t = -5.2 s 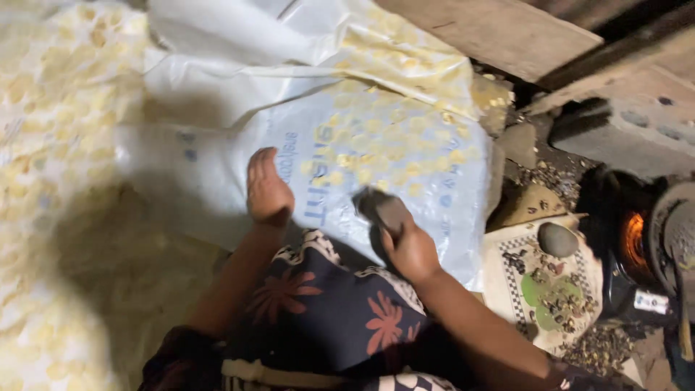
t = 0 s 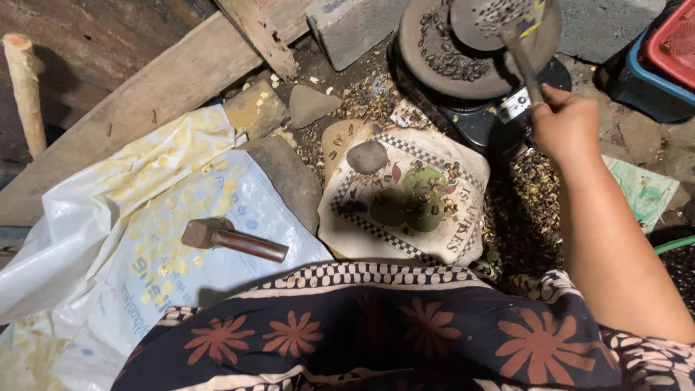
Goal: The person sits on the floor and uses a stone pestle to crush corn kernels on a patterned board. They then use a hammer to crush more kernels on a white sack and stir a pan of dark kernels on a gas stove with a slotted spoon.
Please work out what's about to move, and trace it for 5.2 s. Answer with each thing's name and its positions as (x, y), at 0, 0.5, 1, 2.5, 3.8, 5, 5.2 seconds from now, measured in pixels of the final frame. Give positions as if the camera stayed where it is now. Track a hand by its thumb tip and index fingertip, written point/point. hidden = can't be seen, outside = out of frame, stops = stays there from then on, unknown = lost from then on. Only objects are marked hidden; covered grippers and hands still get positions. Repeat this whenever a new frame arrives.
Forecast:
round grey stone pestle: (367, 156) (367, 156) (369, 157) (390, 195) (365, 188) (368, 178) (371, 186)
slotted spoon with wooden handle: (513, 46) (506, 78) stops
right hand: (538, 102)/(541, 89) (402, 182)/(401, 175) (390, 181)/(383, 162) (392, 210)/(398, 188) (369, 203)/(367, 178) (371, 200)/(375, 180) (377, 205)/(370, 184)

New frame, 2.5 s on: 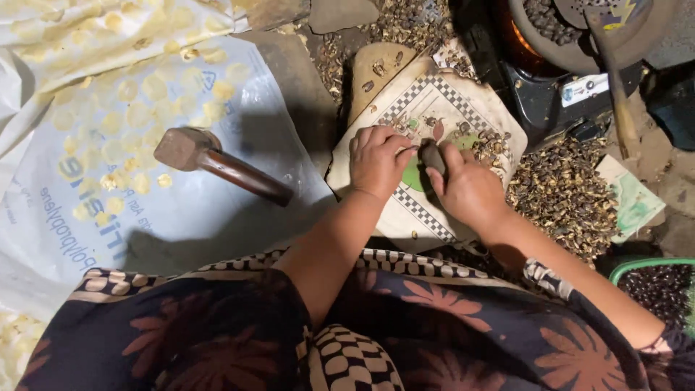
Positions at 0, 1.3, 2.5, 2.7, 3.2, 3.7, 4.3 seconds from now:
round grey stone pestle: (431, 159) (413, 145) (416, 132) (420, 145) (424, 132) (435, 148) (419, 136)
left hand: (412, 154)/(409, 145) (394, 146)/(396, 139) (390, 142)/(392, 132) (398, 147)/(395, 137) (388, 144)/(393, 132) (403, 152)/(401, 139) (380, 142)/(380, 136)
right hand: (430, 177)/(440, 152) (413, 165)/(418, 132) (415, 161)/(422, 136) (422, 169)/(417, 141) (422, 145)/(433, 122) (433, 167)/(440, 138) (414, 150)/(427, 127)

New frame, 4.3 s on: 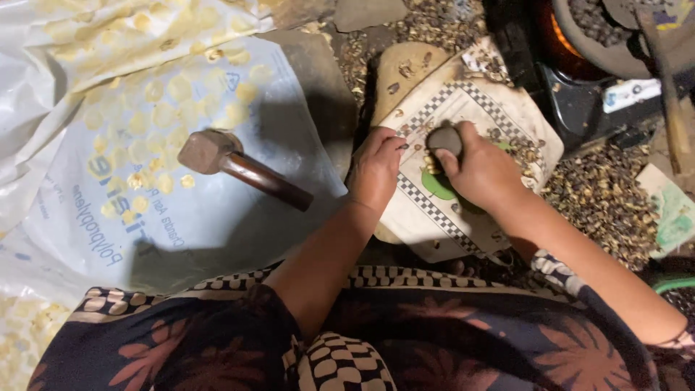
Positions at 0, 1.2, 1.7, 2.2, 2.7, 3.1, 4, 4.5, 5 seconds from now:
round grey stone pestle: (444, 142) (426, 140) (416, 124) (444, 120) (495, 147) (503, 151) stops
handful of yellow kernels: (431, 165) (431, 165) (431, 165) (431, 165) (431, 165) (431, 165) (431, 165) (417, 183) (404, 200)
left hand: (403, 147)/(403, 142) (400, 155)/(387, 124) (400, 157)/(389, 121) (400, 156)/(395, 130) (403, 137)/(401, 135) (406, 146)/(389, 156) (393, 187)/(399, 177) (395, 192)/(401, 192) (406, 170)/(417, 172)
right hand: (439, 158)/(454, 133) (426, 167)/(431, 135) (414, 142)/(425, 115) (443, 144)/(443, 113) (489, 166)/(486, 150) (455, 172)/(451, 167) (455, 174)/(443, 169) (414, 175)/(414, 163) (434, 170)/(434, 171)

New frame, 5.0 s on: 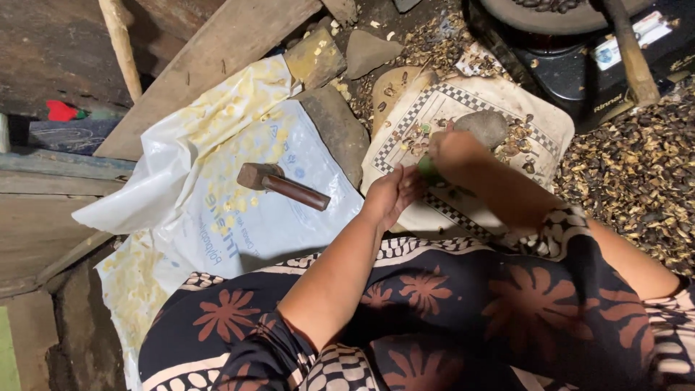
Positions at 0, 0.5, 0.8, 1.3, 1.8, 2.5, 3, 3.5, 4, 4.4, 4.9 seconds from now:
hammer with brown handle: (278, 185) (278, 185) (278, 185) (278, 185) (278, 185) (278, 185) (278, 185) (313, 158) (275, 75) (308, 116) (295, 107)
handful of yellow kernels: (404, 190) (398, 194) (397, 192) (393, 152) (396, 153) (321, 76) (293, 131) (278, 161) (268, 179) stops
left hand: (401, 165)/(417, 167) (402, 171)/(407, 170) (401, 165)/(406, 172) (402, 152)/(403, 144) (411, 151)/(407, 150) (323, 38)/(333, 57) (235, 179)/(233, 171) (244, 172)/(242, 167) (304, 144)/(289, 109) (245, 173)/(242, 168) (290, 157)/(288, 153)
right hand: (434, 162)/(438, 164) (439, 130)/(437, 127) (440, 131)/(442, 129) (457, 155)/(461, 163) (452, 175)/(452, 170) (474, 141)/(472, 133) (301, 188)/(313, 172) (305, 173)/(326, 171) (280, 96)/(286, 95) (297, 140)/(318, 126) (289, 132)/(307, 121)

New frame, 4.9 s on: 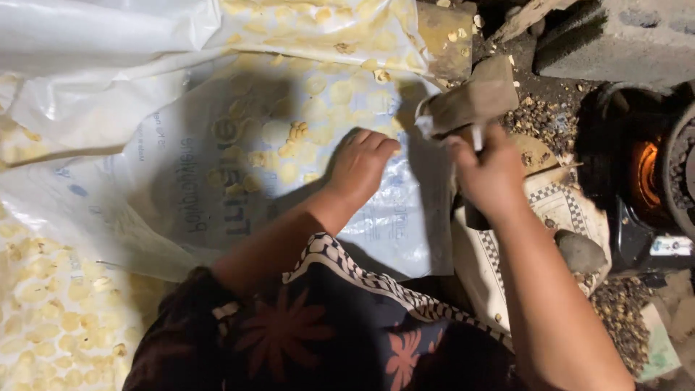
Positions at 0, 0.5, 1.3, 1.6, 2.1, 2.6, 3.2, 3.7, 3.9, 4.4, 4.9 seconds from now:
hammer with brown handle: (474, 122) (428, 162) (427, 158) (485, 132) (404, 167) (401, 160) (394, 188) (389, 193) (401, 176) (345, 195) (353, 186)
left hand: (392, 154)/(395, 149) (321, 139)/(318, 119) (320, 131)/(312, 131) (376, 155)/(373, 151) (304, 133)/(298, 122) (315, 146)/(315, 143) (310, 139)/(308, 121) (293, 127)/(282, 129) (312, 168)/(316, 164) (275, 158)/(275, 138) (287, 138)/(275, 121)
right hand: (444, 143)/(466, 143) (413, 180)/(439, 173) (404, 175)/(432, 175) (457, 148)/(474, 153) (390, 177)/(412, 167) (389, 178)/(413, 170) (386, 206)/(410, 199) (375, 209)/(403, 206) (378, 205)/(402, 199) (342, 215)/(362, 203) (342, 208)/(363, 209)

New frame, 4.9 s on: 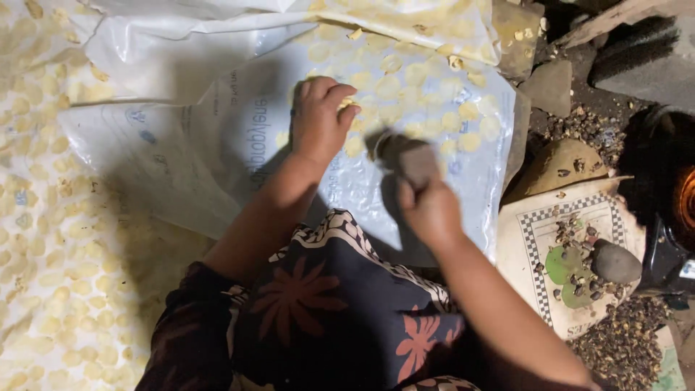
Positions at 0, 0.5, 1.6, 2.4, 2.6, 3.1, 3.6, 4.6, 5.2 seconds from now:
hammer with brown handle: (413, 167) (463, 187) (551, 76) (662, 168) (539, 174) (531, 163) (500, 170) (478, 201) (480, 169)
left hand: (359, 111)/(353, 92) (344, 107)/(342, 107) (335, 124)/(337, 110) (458, 164)/(478, 152) (462, 154)/(495, 130) (359, 96)/(339, 56) (397, 112)/(385, 63) (405, 97)/(406, 99) (422, 107)/(446, 85)
right hand: (402, 187)/(421, 191) (455, 196)/(466, 206) (523, 88)/(547, 90) (629, 174)/(589, 210) (518, 190)/(528, 173) (511, 177)/(517, 183) (487, 187)/(504, 177) (463, 216)/(477, 226) (465, 185)/(492, 176)

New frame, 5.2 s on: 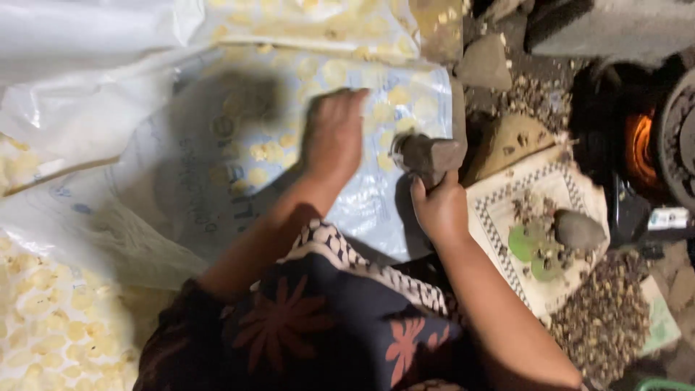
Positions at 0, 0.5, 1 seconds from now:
left hand: (350, 116)/(366, 90) (321, 122)/(297, 75) (322, 122)/(298, 75)

